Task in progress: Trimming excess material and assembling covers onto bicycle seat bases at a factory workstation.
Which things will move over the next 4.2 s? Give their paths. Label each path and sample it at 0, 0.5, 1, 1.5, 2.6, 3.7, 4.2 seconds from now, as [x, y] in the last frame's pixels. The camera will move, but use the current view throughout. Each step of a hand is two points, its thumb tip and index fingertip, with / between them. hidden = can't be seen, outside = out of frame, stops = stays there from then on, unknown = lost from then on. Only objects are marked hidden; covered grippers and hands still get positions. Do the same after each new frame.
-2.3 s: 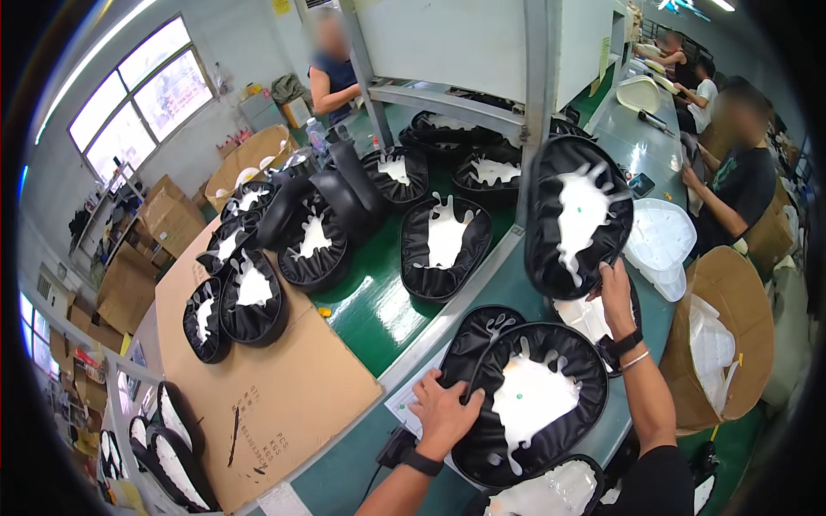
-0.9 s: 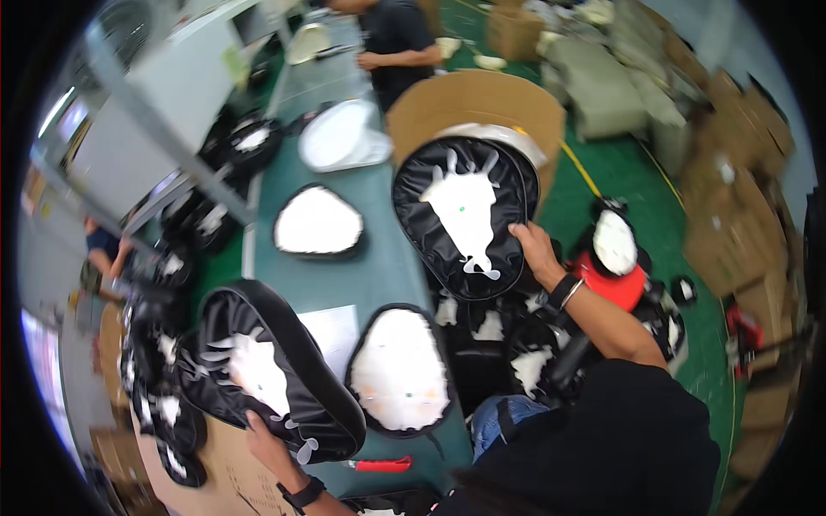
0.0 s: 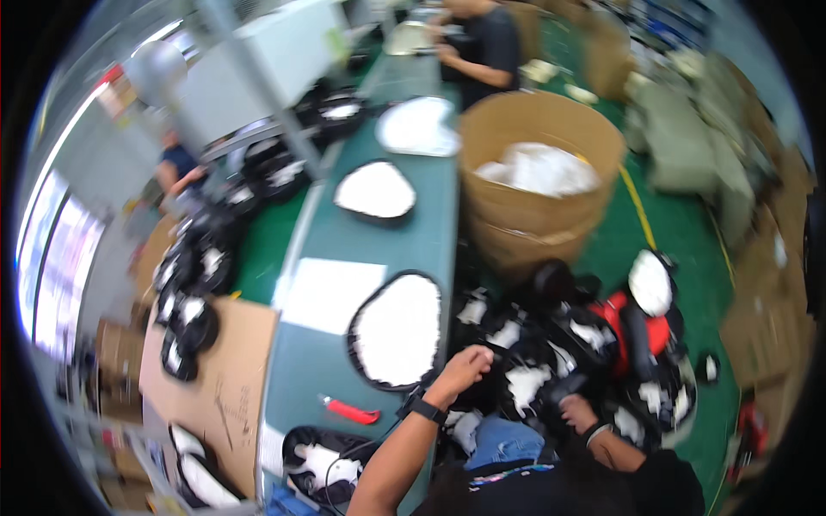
black bicycle seat with untrimmed cover: [210, 264] [210, 264] [210, 264] [213, 264] [198, 295] [211, 332] [432, 313]
black bicycle seat with untrimmed cover: [194, 319] [194, 319] [194, 319] [194, 319] [222, 326] hidden hidden
black bicycle seat with untrimmed cover: [177, 356] [177, 356] [177, 356] [177, 356] [188, 355] [210, 423] [263, 344]
black padded bicycle seats: [217, 221] [217, 221] [216, 218] [216, 224] [218, 241] [245, 265] [535, 230]
left hand: [487, 353]/[491, 354] [190, 338]/[202, 339] [224, 304]/[233, 314] [213, 286]/[217, 294] [197, 331]/[203, 339] [225, 391]/[231, 403] [346, 386]/[328, 388]
right hand: [563, 401]/[560, 402] [265, 233]/[264, 231] [229, 240]/[233, 209] [229, 241]/[229, 215] [235, 245]/[230, 220] [283, 282]/[282, 256] [541, 299]/[546, 276]

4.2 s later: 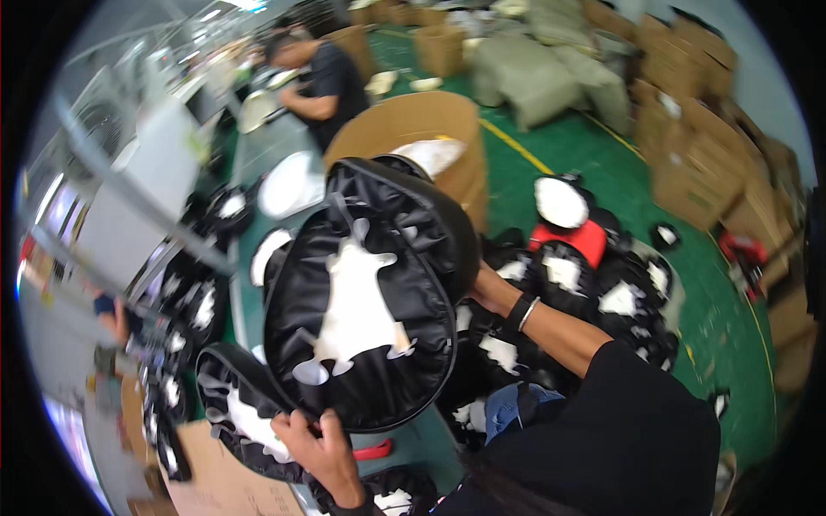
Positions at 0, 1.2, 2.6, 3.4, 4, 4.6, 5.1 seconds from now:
black bicycle seat with untrimmed cover: [206, 310] [206, 310] [235, 449] [225, 480] [215, 461] [219, 447] [213, 436]
black bicycle seat with untrimmed cover: [177, 332] [177, 332] [177, 332] [234, 433] [255, 443] hidden hidden
black bicycle seat with untrimmed cover: hidden hidden [168, 308] [168, 308] [175, 322] [270, 428] [270, 428]
black bicycle seat with untrimmed cover: hidden hidden [184, 288] [184, 288] [184, 288] [184, 288] [189, 318]
left hand: [331, 414]/[318, 425] [320, 434]/[322, 435] [274, 483]/[277, 480] [264, 472]/[267, 468] [261, 472]/[265, 471] [266, 472]/[269, 471] [271, 486]/[273, 486]
right hand: [455, 264]/[452, 246] [532, 190]/[530, 175] [193, 358]/[196, 338] [226, 384]/[219, 378] [198, 326]/[204, 326] [212, 301]/[217, 287] [210, 323]/[215, 318]

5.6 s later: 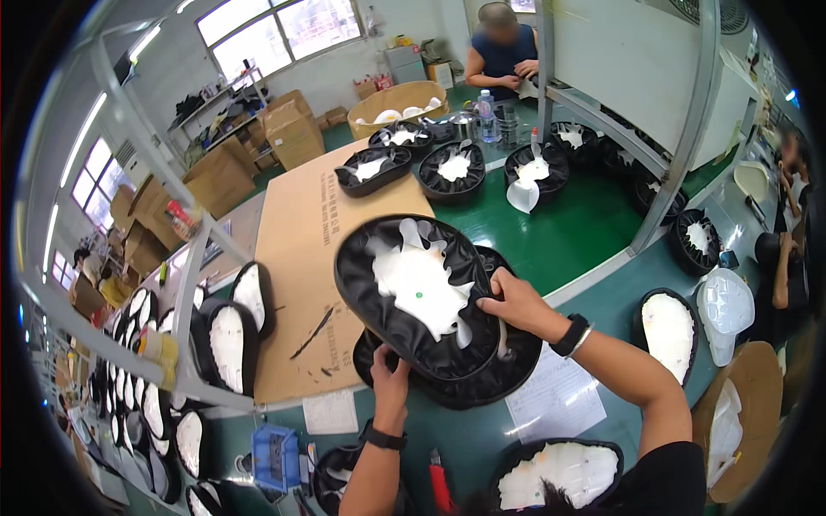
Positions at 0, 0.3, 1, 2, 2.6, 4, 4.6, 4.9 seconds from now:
black bicycle seat with untrimmed cover: [490, 355] [479, 362] [511, 397] hidden hidden hidden hidden hidden
black bicycle seat with untrimmed cover: [417, 294] [416, 298] [457, 398] hidden hidden hidden hidden hidden
black bicycle seat with white base: [338, 481] [338, 481] [338, 481] [338, 481] [338, 481] outside outside outside
red utility knife: [439, 482] [439, 482] [439, 482] [439, 482] [439, 482] outside outside outside
left hand: [404, 355]/[394, 350] [387, 363]/[372, 376] [410, 394]/[403, 384] outside unknown
right hand: [481, 298]/[496, 286] [485, 311]/[493, 293] [508, 417]/[529, 393] outside outside outside outside/[402, 511] outside

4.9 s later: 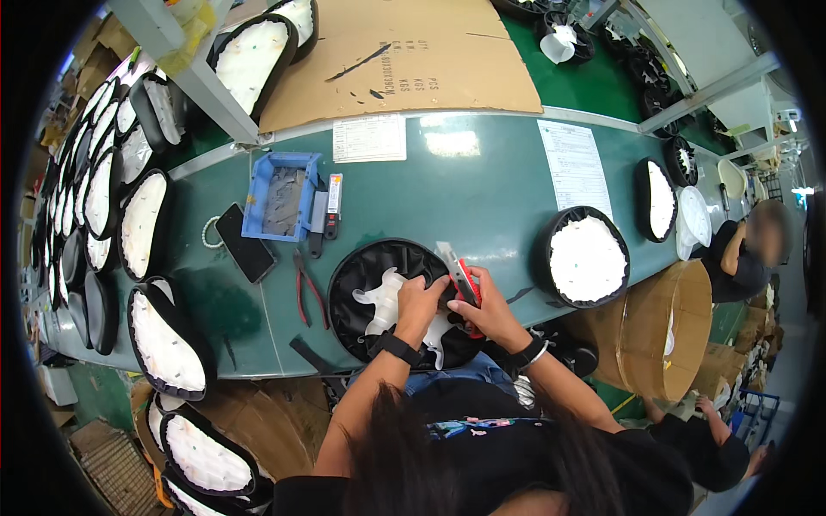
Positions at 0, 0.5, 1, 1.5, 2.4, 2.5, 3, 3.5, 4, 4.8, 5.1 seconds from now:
black bicycle seat with white base: [400, 304] [404, 306] [405, 307] [405, 308] [392, 300] [395, 296] [411, 316] [412, 302] [421, 277] [433, 318] [437, 321]
red utility knife: [463, 284] [481, 304] [478, 289] [493, 317] [482, 299] [478, 319] [467, 274] [467, 267] [479, 374] [487, 245] [505, 276]
left hand: [445, 274]/[437, 290] [432, 294]/[422, 302] [433, 296]/[437, 280] [444, 300]/[431, 305] [465, 292]/[453, 291] [459, 286]/[442, 285] [405, 264]/[389, 274] [431, 266]/[415, 269] [257, 243]/[267, 254] [469, 299]/[456, 299] [464, 300]/[456, 310]
right hand: [456, 301]/[462, 271] [494, 316]/[474, 290] [482, 310]/[468, 283] [497, 330]/[484, 304] [482, 327]/[485, 292] [473, 349]/[485, 315] [483, 296]/[465, 270] [486, 299]/[468, 270] [475, 400]/[483, 370] [479, 266]/[484, 233] [509, 294]/[487, 274]

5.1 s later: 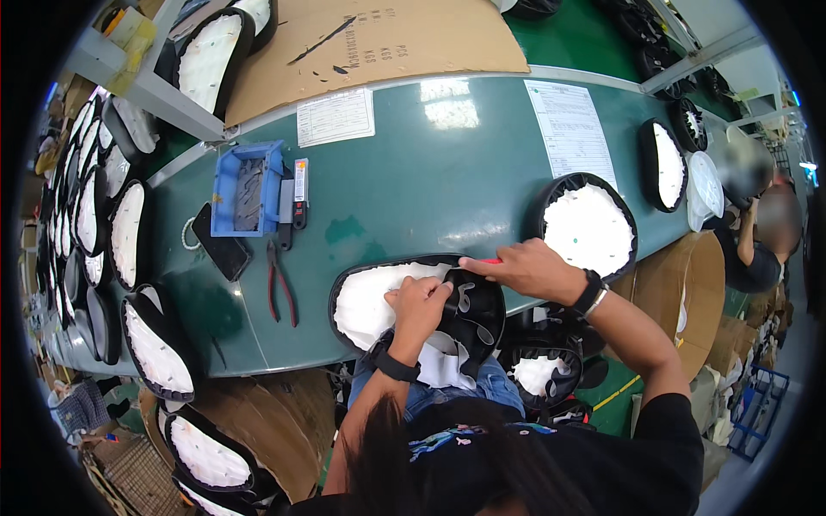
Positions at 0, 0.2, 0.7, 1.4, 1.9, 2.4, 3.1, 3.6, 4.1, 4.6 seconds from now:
black bicycle seat with white base: [413, 313] [416, 310] [411, 304] [402, 285] [404, 288] [403, 303] [410, 306] [232, 227] hidden hidden
red utility knife: [483, 263] [495, 269] [502, 284] [497, 299] [489, 269] [477, 270] [496, 287] [440, 115] [535, 23] [544, 41]
black and white cover offcut: hidden hidden hidden hidden hidden hidden [329, 323] [271, 338] hidden hidden
left hand: [446, 287]/[439, 297] [423, 303]/[414, 314] [473, 283]/[460, 277] [478, 272]/[462, 270] [377, 248]/[361, 252] [415, 239]/[398, 246] [207, 391]/[212, 388] [188, 267]/[202, 242] [313, 254]/[330, 265] [375, 161]/[361, 151]
right hand: [495, 279]/[466, 259] [507, 285]/[483, 264] [510, 310]/[499, 274] [492, 325]/[501, 288] [500, 289]/[487, 257] [484, 296]/[470, 259] [467, 308]/[507, 277] [424, 131]/[436, 114] [517, 11]/[527, 12] [547, 45]/[541, 45]

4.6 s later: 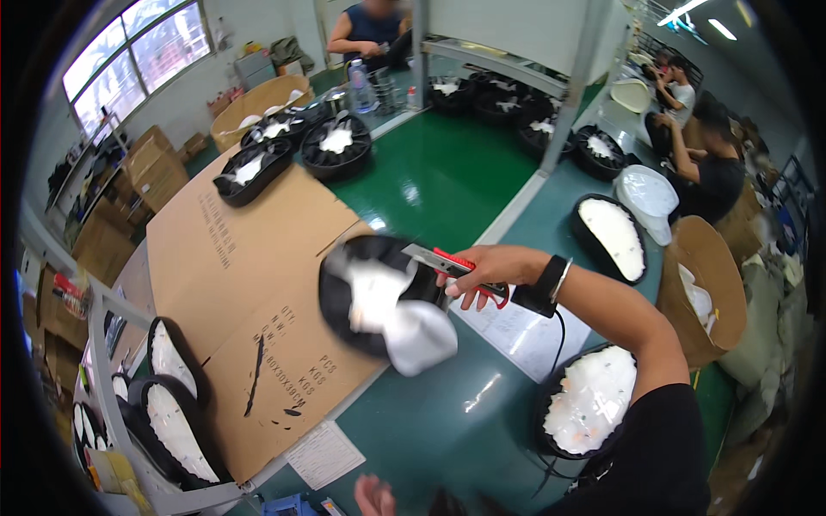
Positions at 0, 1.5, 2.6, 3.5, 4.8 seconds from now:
red utility knife: [456, 271] [503, 181] [521, 469] [545, 502] [524, 491]
black bicycle seat with white flap: [383, 297] [385, 375] outside outside outside
black bicycle seat with untrimmed cover: [543, 133] [479, 145] [427, 324] stops
left hand: [389, 481]/[370, 468] [367, 444]/[374, 436] outside outside [503, 493]/[489, 493]
right hand: [461, 280]/[455, 272] [496, 177]/[495, 178] [525, 482]/[521, 458] [558, 503]/[527, 501] [537, 505]/[523, 487]

